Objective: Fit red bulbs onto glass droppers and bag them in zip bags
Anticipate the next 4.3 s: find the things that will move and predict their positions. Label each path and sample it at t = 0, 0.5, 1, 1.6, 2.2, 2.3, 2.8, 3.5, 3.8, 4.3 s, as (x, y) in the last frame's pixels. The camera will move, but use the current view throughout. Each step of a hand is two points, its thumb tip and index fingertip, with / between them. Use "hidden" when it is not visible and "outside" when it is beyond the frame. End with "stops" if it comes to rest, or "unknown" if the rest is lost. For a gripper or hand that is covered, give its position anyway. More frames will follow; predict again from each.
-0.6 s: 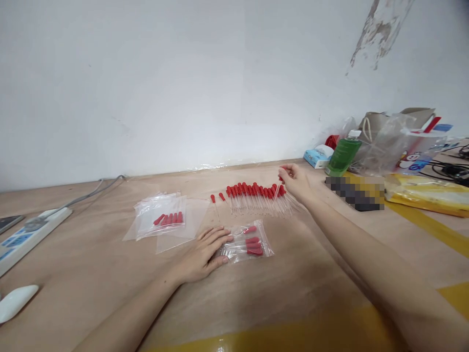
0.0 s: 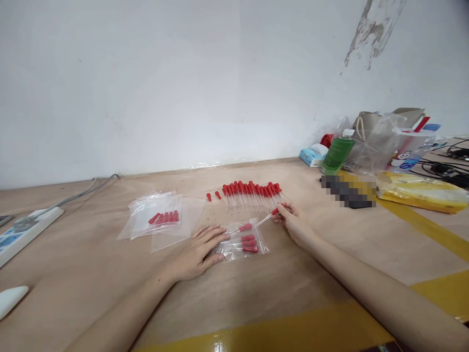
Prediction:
clear zip bag: (241, 240) (241, 240) (240, 240) (243, 242) (222, 247) (217, 241) (186, 208) stops
clear zip bag: hidden hidden hidden hidden hidden hidden (172, 235) (173, 233) (170, 224) (228, 243)
glass dropper with red bulb: (267, 217) (251, 229) hidden hidden hidden hidden hidden hidden hidden hidden
left hand: (222, 256)/(232, 237) (222, 256)/(230, 232) (223, 257)/(230, 232) (219, 247)/(219, 221) (225, 240)/(220, 237) (219, 234)/(213, 230) (188, 206)/(186, 198) (187, 224)/(188, 230) (190, 223)/(186, 227) (213, 269)/(216, 275)
right hand: (277, 203)/(279, 205) (260, 231)/(258, 229) (259, 222)/(257, 220) (260, 221)/(265, 224) (247, 248)/(252, 246) (247, 247)/(252, 246) (262, 226)/(265, 228) stops

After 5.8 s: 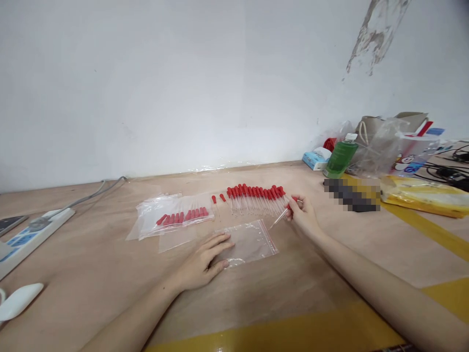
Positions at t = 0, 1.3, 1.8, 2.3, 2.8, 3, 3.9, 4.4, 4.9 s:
glass dropper with red bulb: (283, 213) (262, 235) (266, 230) (258, 239) (253, 247) stops
glass dropper with red bulb: hidden hidden hidden hidden (280, 198) (280, 196) (284, 219) (281, 223) (262, 238)
right hand: (288, 198)/(292, 197) (272, 232)/(275, 227) (275, 224)/(278, 221) (272, 237)/(269, 233) (277, 203)/(274, 202) (273, 192)/(271, 189) (292, 202)/(293, 204) (287, 210)/(289, 210) (271, 237)/(269, 234)

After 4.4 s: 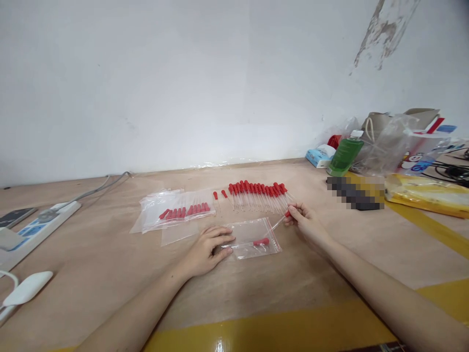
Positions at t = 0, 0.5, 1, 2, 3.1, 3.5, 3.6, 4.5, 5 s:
glass dropper with red bulb: (282, 219) (262, 234) hidden hidden hidden hidden hidden hidden hidden
glass dropper with red bulb: hidden hidden (286, 196) (287, 213) (253, 235) (248, 231) stops
glass dropper with red bulb: hidden hidden hidden hidden (288, 197) (284, 194) (283, 194) (285, 210) (292, 208)
right hand: (288, 206)/(290, 207) (271, 233)/(270, 230) (282, 200)/(281, 199) (295, 197)/(296, 199) (268, 230)/(265, 228) (278, 192)/(281, 194) (277, 193)/(280, 197) (281, 209)/(291, 198) (291, 205)/(297, 199)

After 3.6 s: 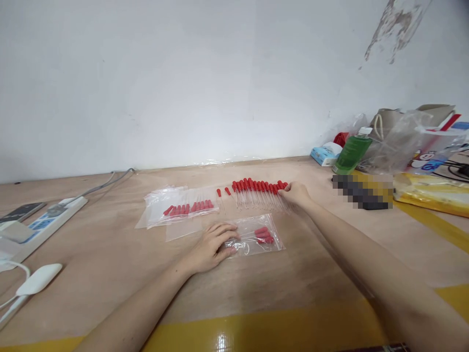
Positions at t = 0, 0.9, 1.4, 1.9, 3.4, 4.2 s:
glass dropper with red bulb: (287, 192) (290, 208) (297, 206) (270, 226) hidden hidden
right hand: (281, 191)/(284, 195) (286, 207)/(295, 196) (296, 203)/(302, 197) (275, 223)/(274, 222) (290, 190)/(291, 190) (292, 181)/(294, 178)

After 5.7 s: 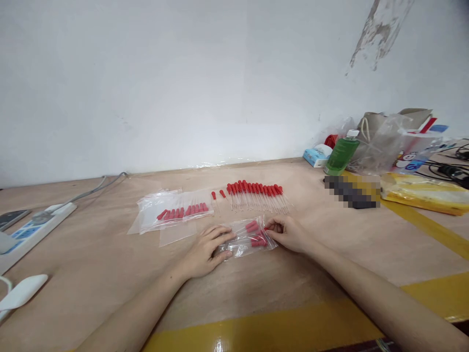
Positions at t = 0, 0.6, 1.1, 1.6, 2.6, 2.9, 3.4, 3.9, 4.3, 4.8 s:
clear zip bag: (248, 238) (249, 237) (256, 238) (274, 222) (301, 197) stops
clear zip bag: (177, 234) (177, 234) (177, 234) (179, 235) (239, 244) (242, 241) (242, 241) (242, 241) (243, 239) (242, 238)
glass dropper with red bulb: hidden hidden hidden hidden (284, 195) (285, 193) (275, 208) (275, 213) (260, 229) (256, 229)
right hand: (267, 232)/(266, 234) (263, 231)/(263, 224) (267, 224)/(263, 226) unknown

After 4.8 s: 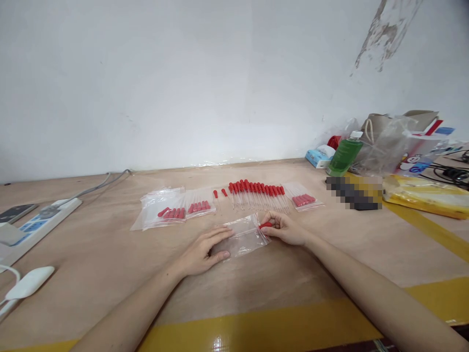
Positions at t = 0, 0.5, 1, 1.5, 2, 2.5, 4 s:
glass dropper with red bulb: (257, 228) (250, 236) stops
glass dropper with red bulb: hidden (286, 196) (286, 196) (285, 201) (283, 206) (279, 212) (245, 230)
glass dropper with red bulb: hidden hidden hidden hidden hidden (282, 197) (287, 187)
right hand: (263, 231)/(266, 227) (261, 229)/(259, 227) (282, 200)/(283, 199) unknown

